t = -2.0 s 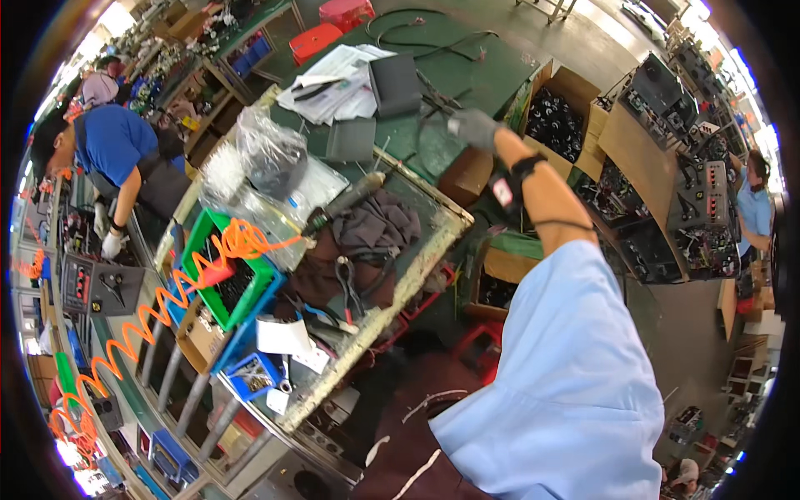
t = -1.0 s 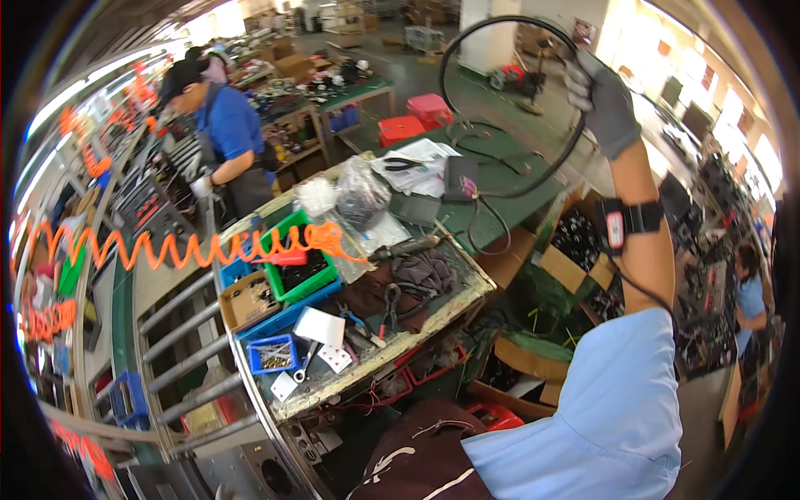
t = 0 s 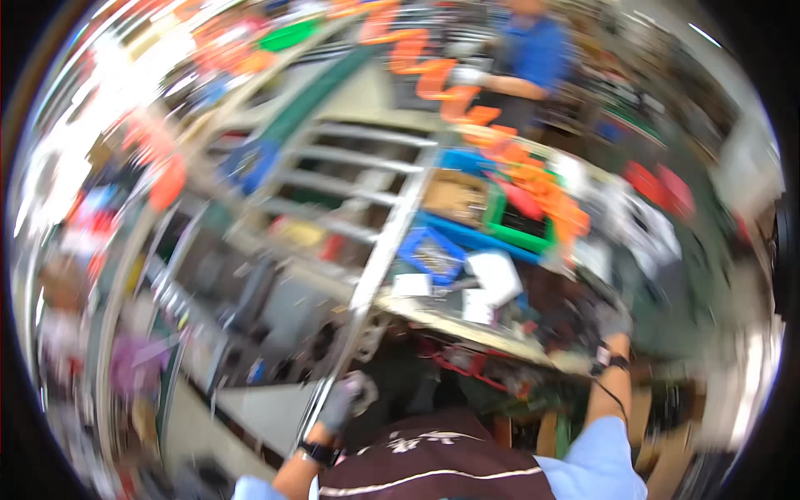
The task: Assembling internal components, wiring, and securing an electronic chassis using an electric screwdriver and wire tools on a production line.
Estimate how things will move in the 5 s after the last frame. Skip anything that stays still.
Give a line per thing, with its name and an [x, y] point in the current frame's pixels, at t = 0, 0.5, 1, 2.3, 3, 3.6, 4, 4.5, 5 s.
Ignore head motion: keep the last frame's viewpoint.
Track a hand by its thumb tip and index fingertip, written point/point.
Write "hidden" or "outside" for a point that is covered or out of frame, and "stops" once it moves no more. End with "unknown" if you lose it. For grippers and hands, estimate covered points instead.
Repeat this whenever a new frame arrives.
black power cable: [388, 432] [330, 424] [374, 379] hidden hidden hidden hidden hidden hidden
power screwdriver: [598, 287] [628, 267] [617, 329] [575, 366] [527, 358] [414, 398] [415, 403] [409, 397] [408, 392]
orange coiled air hose: [469, 112] [469, 112] [412, 306] [324, 181] [383, 219] [409, 156] [380, 172] [445, 192] [468, 199]
left hand: [354, 380]/[365, 397] [300, 400]/[306, 394] [367, 347]/[391, 355] [523, 229]/[517, 224] [471, 268]/[476, 272] [310, 316]/[321, 322] [323, 320]/[331, 331] [320, 331]/[328, 336] [301, 337]/[317, 342]
right hand: [611, 298]/[605, 300] [625, 265]/[617, 265] [629, 296]/[608, 296] [580, 380]/[562, 371] [531, 378]/[507, 373] [419, 418]/[381, 379] [419, 424]/[387, 378] [410, 433]/[393, 372] [418, 416]/[384, 380]

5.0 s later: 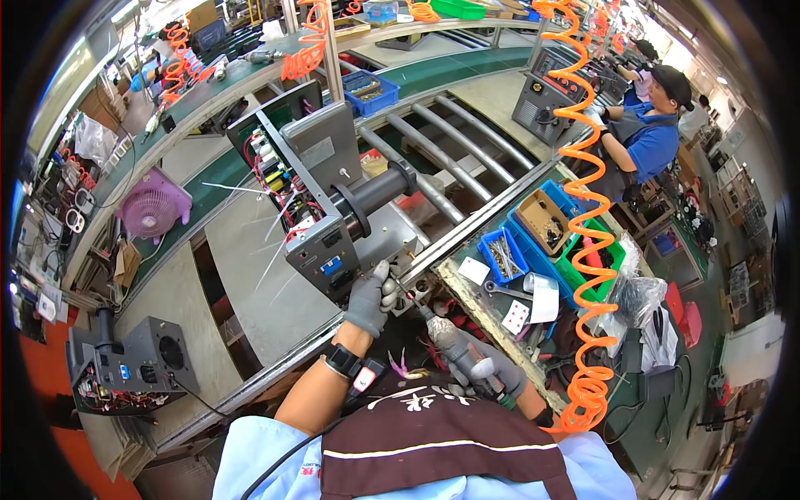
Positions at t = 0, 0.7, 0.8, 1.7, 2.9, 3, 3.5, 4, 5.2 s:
power screwdriver: [462, 354] [463, 346] [464, 340] [458, 363] [413, 346] [412, 345] [406, 348] [426, 366] [418, 370]
orange coiled air hose: [590, 225] [582, 239] [580, 240] [603, 229] [516, 234] [514, 236] [536, 240] [578, 245] [561, 246]
left hand: [384, 260]/[395, 272] [385, 264]/[404, 274] [392, 276]/[408, 282] [367, 295]/[373, 299] [355, 285]/[358, 283] [354, 286]/[355, 285] [353, 289]/[358, 294] [334, 312]/[340, 310] [336, 310]/[344, 308]
right hand: [474, 376]/[444, 334] [482, 359]/[445, 328] [482, 352]/[448, 323] [482, 382]/[443, 344] [421, 377]/[414, 321] [421, 376]/[415, 319] [411, 379]/[409, 324] [431, 397]/[424, 339] [428, 400]/[414, 346]

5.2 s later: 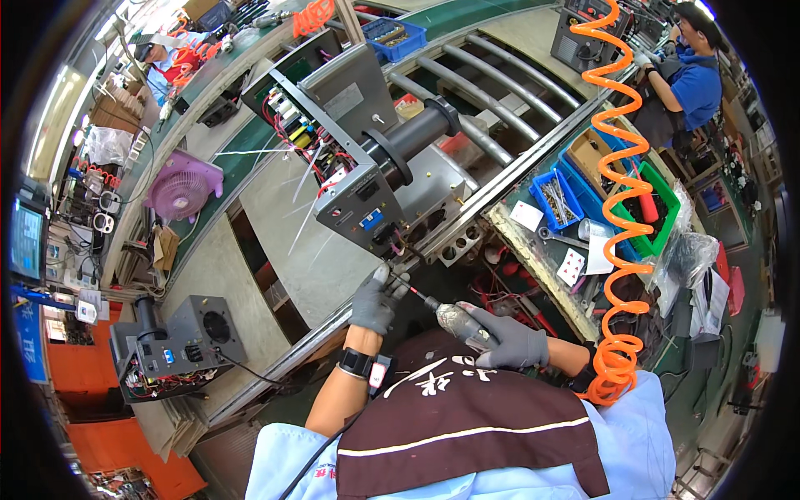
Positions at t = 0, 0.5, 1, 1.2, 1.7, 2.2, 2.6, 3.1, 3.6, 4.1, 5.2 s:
power screwdriver: [470, 330] [470, 330] [477, 324] [480, 317] [474, 310] [464, 306] [451, 317] [447, 312] [588, 347] [651, 358] [648, 325]
orange coiled air hose: [622, 194] [629, 207] [635, 201] [632, 193] [630, 181] [624, 177] [594, 188] [587, 217] [632, 203] [612, 104] [613, 119]
left hand: [381, 267]/[389, 264] [386, 264]/[393, 261] [385, 254]/[395, 254] [396, 250]/[394, 252] [387, 251]/[387, 251] [388, 251]/[391, 250] [389, 247]/[396, 250] [393, 248]/[395, 245] [390, 245]/[388, 251] [393, 252]/[391, 251] [262, 138]/[259, 138]
right hand: [480, 364]/[466, 302] [479, 364]/[468, 303] [487, 356]/[469, 298] [490, 355]/[474, 292] [484, 349]/[467, 282] [470, 343]/[458, 276] [451, 353]/[454, 289] [452, 348]/[451, 284] [605, 319]/[625, 303] [654, 322]/[659, 328] [415, 236]/[455, 185]

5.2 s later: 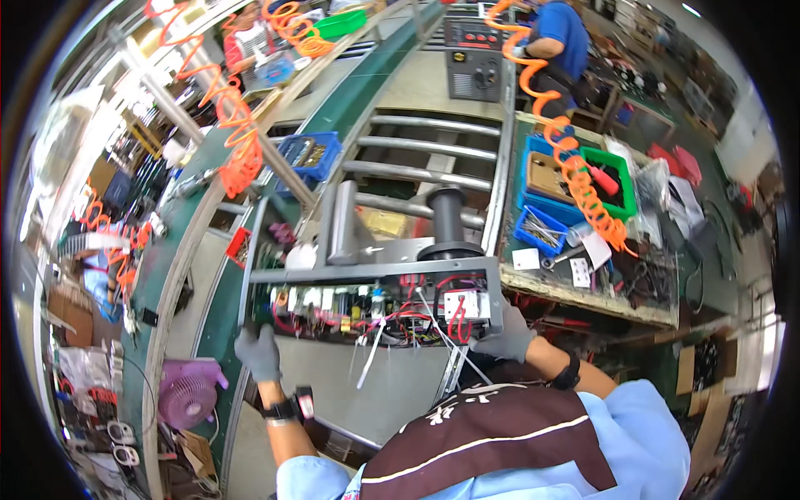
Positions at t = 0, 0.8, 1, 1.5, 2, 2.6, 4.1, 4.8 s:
gray electronic chassis: [372, 287] [346, 340] [335, 348] [351, 339] stops
small white sticker sheet: [525, 259] [525, 259] [525, 259] [517, 264] [489, 316] [466, 334] [443, 389] [437, 387]
left hand: [266, 326]/[261, 326] [318, 449]/[299, 454] [321, 454]/[298, 457] [453, 396]/[449, 386] [476, 317]/[479, 317] [449, 334]/[456, 332] [419, 384]/[426, 387] [416, 381]/[423, 384]
right hand: [470, 341]/[480, 280] [445, 290]/[428, 252] [513, 282]/[509, 270] [527, 261]/[520, 246] [493, 324]/[478, 305] [466, 332]/[467, 325] [422, 351]/[426, 339] [389, 337]/[392, 327]

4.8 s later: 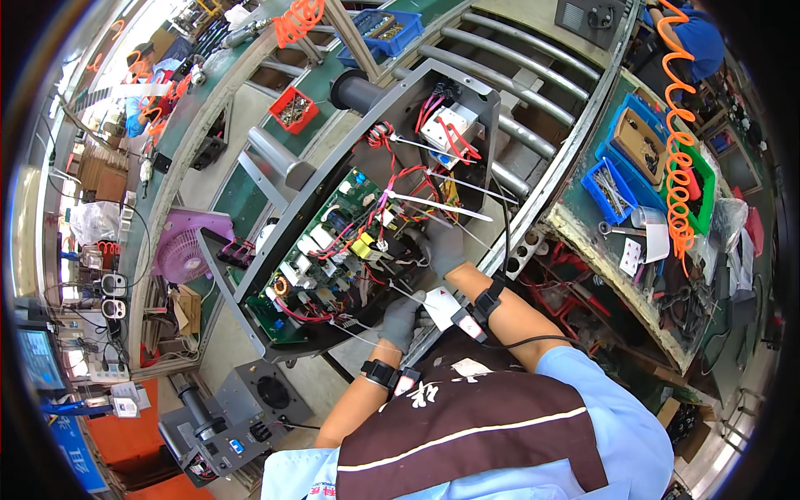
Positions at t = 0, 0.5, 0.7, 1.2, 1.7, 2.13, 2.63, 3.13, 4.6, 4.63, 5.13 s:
small white sticker sheet: [441, 307] [460, 314] [498, 302] [586, 211] [586, 211] hidden hidden hidden hidden hidden hidden
left hand: [422, 292]/[429, 298] [440, 296]/[444, 304] [481, 276]/[480, 287] [573, 229]/[571, 228] [599, 207]/[596, 208] [645, 176]/[644, 168] [633, 163]/[629, 160] [629, 163]/[624, 157] [628, 189]/[629, 187] [627, 194]/[628, 191] [632, 179]/[629, 172]
right hand: [410, 233]/[418, 223] [408, 232]/[414, 223] [459, 250]/[460, 241] [666, 280]/[666, 278] [694, 182]/[691, 176] [645, 162]/[643, 157] [656, 148]/[653, 142] [637, 151]/[633, 149] [638, 159]/[635, 158] [636, 158]/[633, 158] [688, 138]/[686, 137]

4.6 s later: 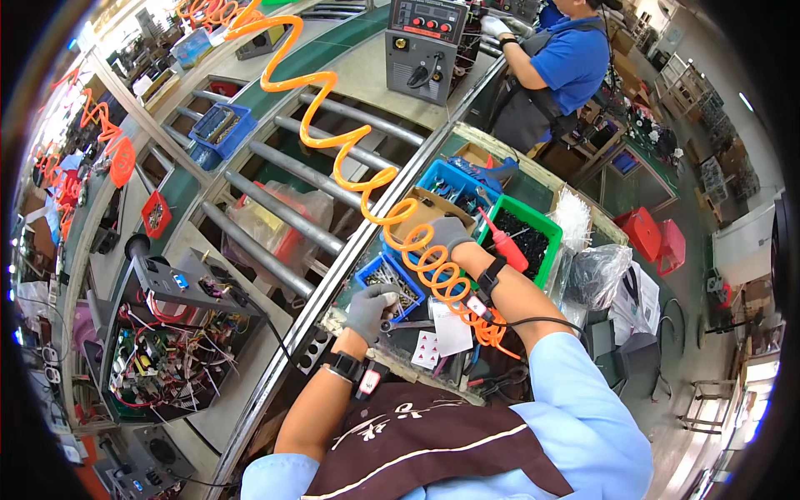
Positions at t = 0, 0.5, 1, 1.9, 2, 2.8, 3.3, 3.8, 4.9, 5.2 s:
left hand: [394, 295]/[398, 290] [358, 296]/[361, 286] [265, 356]/[268, 340] [159, 326]/[160, 317] [158, 315]/[160, 306] [156, 309]/[159, 300] [156, 307]/[159, 299] [157, 304]/[156, 294] [158, 290]/[156, 282] [160, 297]/[156, 285]
right hand: [431, 241]/[432, 239] [470, 216]/[470, 214] [282, 353]/[283, 343] [168, 255]/[168, 254] [171, 261]/[170, 258] [164, 258]/[173, 263] [165, 264]/[179, 275] [162, 281]/[171, 272] [174, 294]/[171, 270] [173, 297]/[168, 271]

